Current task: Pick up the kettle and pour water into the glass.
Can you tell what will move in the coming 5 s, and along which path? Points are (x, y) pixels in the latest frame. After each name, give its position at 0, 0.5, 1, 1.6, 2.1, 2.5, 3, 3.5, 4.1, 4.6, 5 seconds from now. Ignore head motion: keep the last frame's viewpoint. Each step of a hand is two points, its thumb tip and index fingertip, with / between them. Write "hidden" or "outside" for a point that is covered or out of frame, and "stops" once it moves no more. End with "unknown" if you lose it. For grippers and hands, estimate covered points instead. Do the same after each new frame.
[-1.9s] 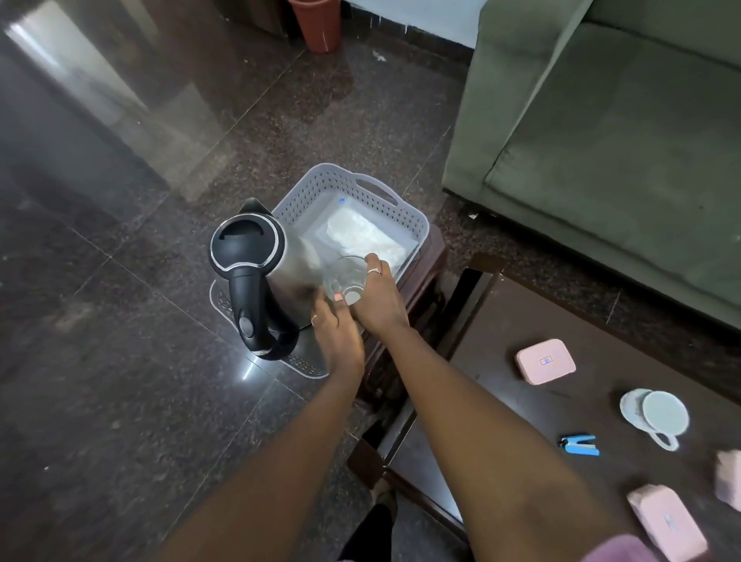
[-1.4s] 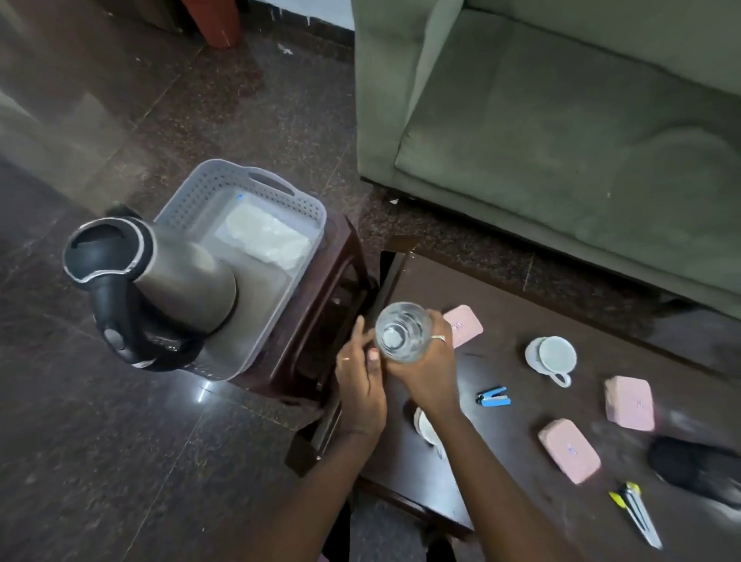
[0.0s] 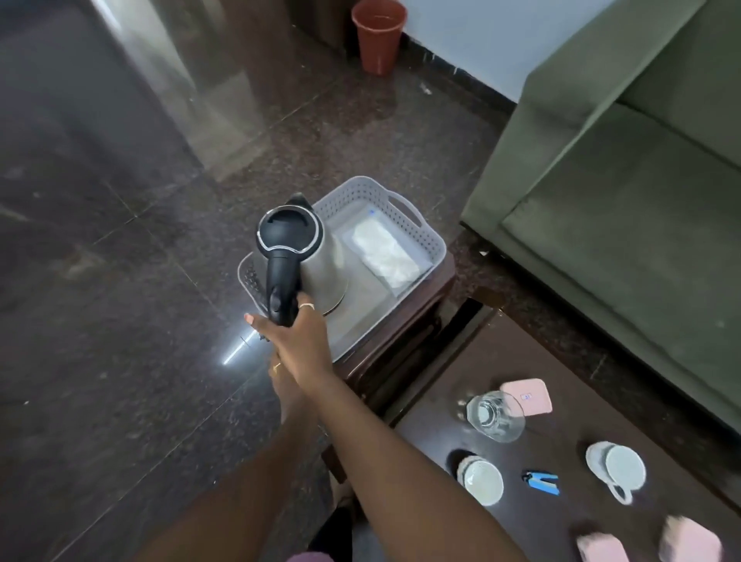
steel kettle with black handle: (299, 257) (314, 254) (470, 299) (619, 495) (585, 475) (589, 481) (588, 484) (591, 489) (590, 489) (596, 495) (599, 495)
right hand: (246, 317)/(278, 301) (308, 286)/(319, 288) (516, 348)/(522, 342) (670, 528)/(693, 528) (604, 485)/(617, 476) (598, 480)/(611, 464) (596, 477)/(612, 460) (600, 481)/(616, 463) (596, 479)/(613, 459) (599, 478)/(616, 457) (597, 477)/(619, 455)

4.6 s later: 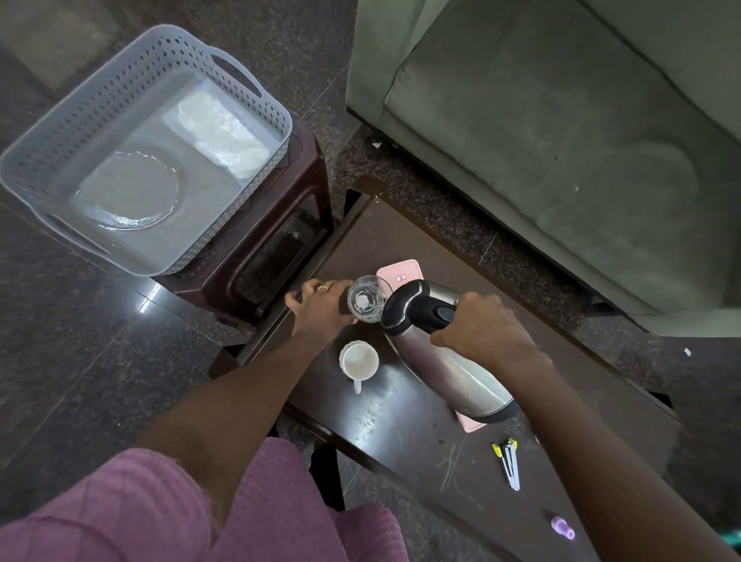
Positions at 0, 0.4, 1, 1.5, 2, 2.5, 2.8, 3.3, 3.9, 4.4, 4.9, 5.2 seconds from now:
right hand: (436, 333)/(457, 312) (435, 332)/(459, 310) (439, 335)/(460, 313) (435, 335)/(457, 313) (437, 336)/(456, 314) (427, 330)/(449, 307) (422, 326)/(447, 301) stops

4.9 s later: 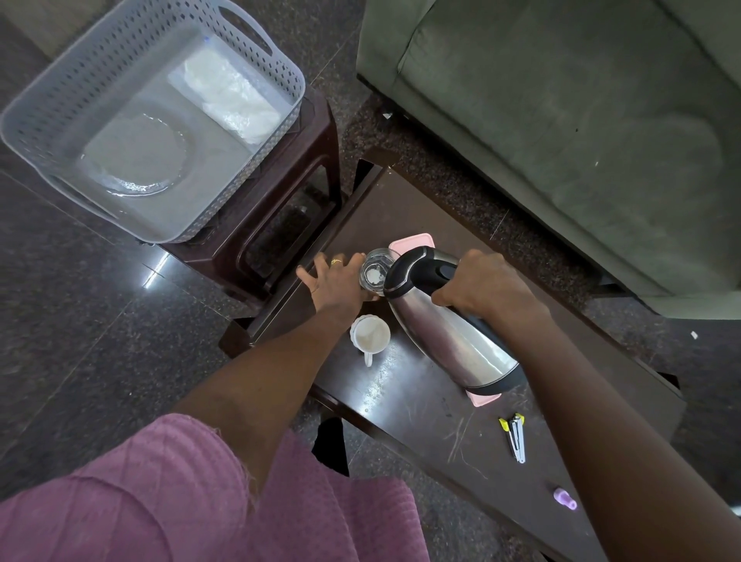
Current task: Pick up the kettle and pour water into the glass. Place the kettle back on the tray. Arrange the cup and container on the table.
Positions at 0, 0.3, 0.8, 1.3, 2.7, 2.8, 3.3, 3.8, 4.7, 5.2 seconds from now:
clear drinking glass: (376, 271) (376, 271) (376, 271) (376, 271) (376, 271) (376, 271) (376, 271) (376, 271) (374, 265) (431, 290)
steel kettle with black handle: (449, 320) (448, 320) (449, 321) (446, 322) (370, 198) (333, 161) (182, 111) (154, 124) (109, 132) (109, 132)
left hand: (380, 293)/(362, 256) (378, 293)/(362, 256) (379, 293)/(362, 257) (378, 293)/(361, 256) (169, 210)/(165, 179) (133, 208)/(120, 173) (97, 224)/(72, 186) (100, 221)/(80, 188) (299, 281)/(290, 255) (348, 282)/(354, 255)
right hand: (435, 296)/(459, 274) (436, 296)/(459, 276) (439, 294)/(456, 274) (438, 293)/(457, 278) (387, 242)/(399, 235) (325, 207)/(346, 203) (109, 132)/(135, 133) (89, 149)/(104, 145) (351, 281)/(389, 243) (405, 306)/(442, 264)

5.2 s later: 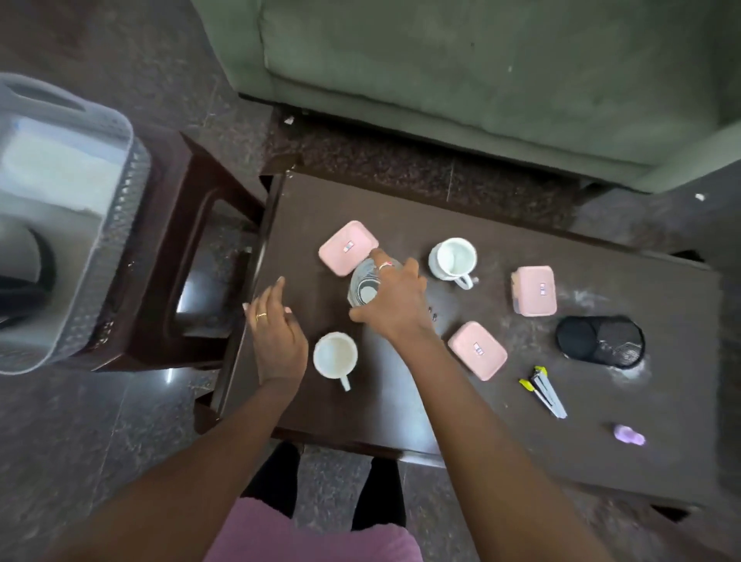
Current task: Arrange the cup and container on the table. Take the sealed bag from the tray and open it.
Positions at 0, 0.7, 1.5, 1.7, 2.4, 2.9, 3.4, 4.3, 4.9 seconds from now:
clear drinking glass: (369, 283) (529, 246) (497, 247) (496, 247) (503, 250) stops
white cup with handle: (453, 260) (461, 259) (432, 256) stops
small pink lidded container: (534, 291) (534, 291) (534, 291) (534, 291) (521, 301) (520, 346) hidden hidden hidden
translucent zip bag with blue seal: (60, 169) (60, 169) (60, 169) (60, 169) (60, 169) (60, 169) (60, 169) (60, 169) (23, 159)
left hand: (282, 312)/(277, 281) (465, 283)/(460, 228) (435, 275)/(421, 228) (456, 275)/(451, 224) (506, 275)/(480, 230) (514, 268)/(486, 224) (488, 275)/(467, 232) (71, 179)/(34, 174) (57, 172)/(46, 173)
right hand: (352, 311)/(373, 248) (516, 269)/(536, 215) (482, 271)/(497, 221) (481, 270)/(497, 220) (510, 306)/(527, 282) (516, 350)/(516, 320) (518, 298)/(515, 286) (84, 149)/(85, 144) (78, 157)/(94, 153)

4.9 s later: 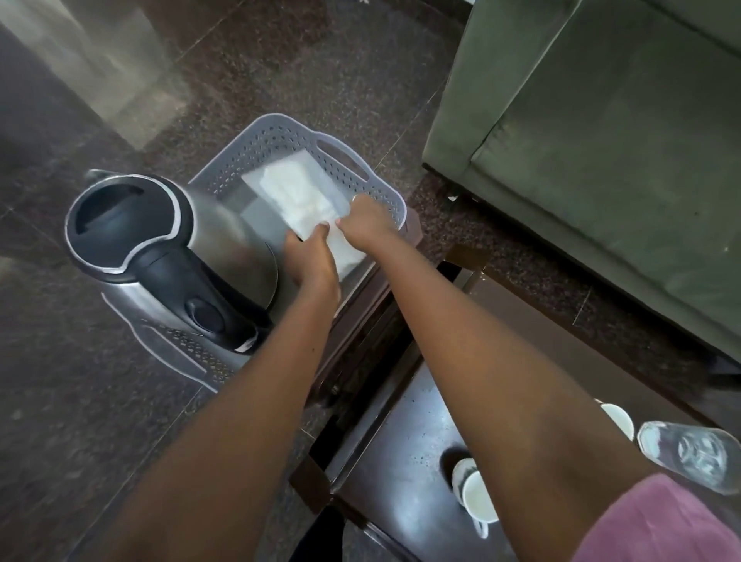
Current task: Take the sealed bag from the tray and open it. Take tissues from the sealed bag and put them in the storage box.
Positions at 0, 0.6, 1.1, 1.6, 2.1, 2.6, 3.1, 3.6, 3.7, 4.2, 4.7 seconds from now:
translucent zip bag with blue seal: (304, 205) (564, 302) (638, 457) (677, 482) (662, 495) (615, 460) (616, 453) (662, 496) (664, 514) (649, 517) (650, 500)
left hand: (325, 225)/(314, 222) (543, 317)/(539, 298) (620, 401)/(564, 349) (656, 428)/(653, 419) (632, 425)/(652, 435) (570, 388)/(580, 382) (639, 437)/(597, 394) (654, 472)/(664, 443) (653, 475)/(662, 447) (624, 450)/(632, 424) (635, 454)/(633, 429)
right hand: (343, 217)/(350, 213) (597, 275)/(582, 290) (649, 452)/(667, 410) (654, 481)/(679, 477) (650, 443)/(650, 444) (646, 509)/(648, 507) (649, 477)/(632, 474) (638, 506)/(614, 490) (631, 490)/(611, 469) (593, 435)/(585, 430) (618, 439)/(611, 447)

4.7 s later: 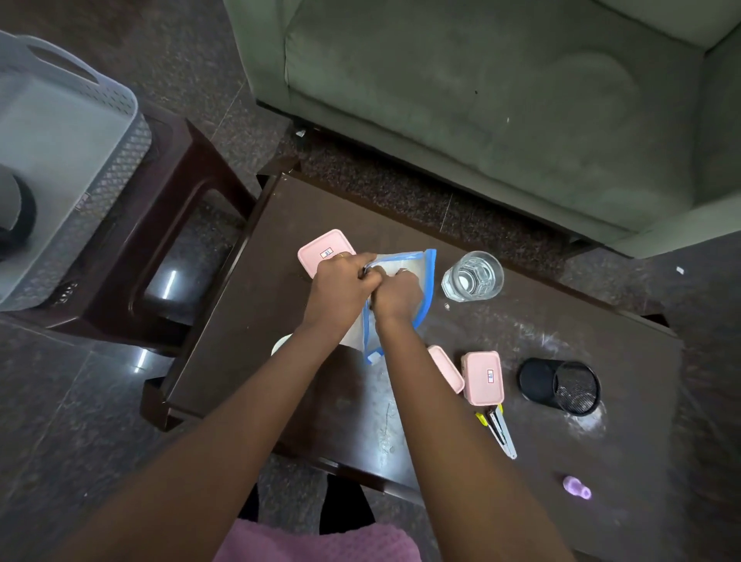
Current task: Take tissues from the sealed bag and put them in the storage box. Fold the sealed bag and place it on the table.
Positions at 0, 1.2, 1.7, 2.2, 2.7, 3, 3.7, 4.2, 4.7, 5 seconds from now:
translucent zip bag with blue seal: (380, 299) (438, 307) (440, 307) (443, 309) (438, 310) (435, 305) (453, 258) (397, 286) (393, 268) (393, 257)
folded white tissue: hidden (576, 368) (605, 397) (576, 390) (583, 392) stops
left hand: (372, 269)/(376, 253) (481, 300)/(469, 290) (469, 299)/(456, 271) (470, 302)/(454, 274) (462, 300)/(444, 271) (443, 290)/(429, 260) (421, 279)/(416, 258) (389, 230)/(389, 217) (381, 222)/(384, 218) (352, 208)/(357, 203)
right hand: (377, 270)/(377, 280) (595, 373)/(589, 365) (603, 397)/(611, 391) (592, 401)/(590, 385) (614, 382)/(618, 373) (511, 304)/(510, 316) (468, 261)/(446, 261) (408, 242)/(405, 217) (410, 229)/(407, 219) (466, 252)/(464, 241)

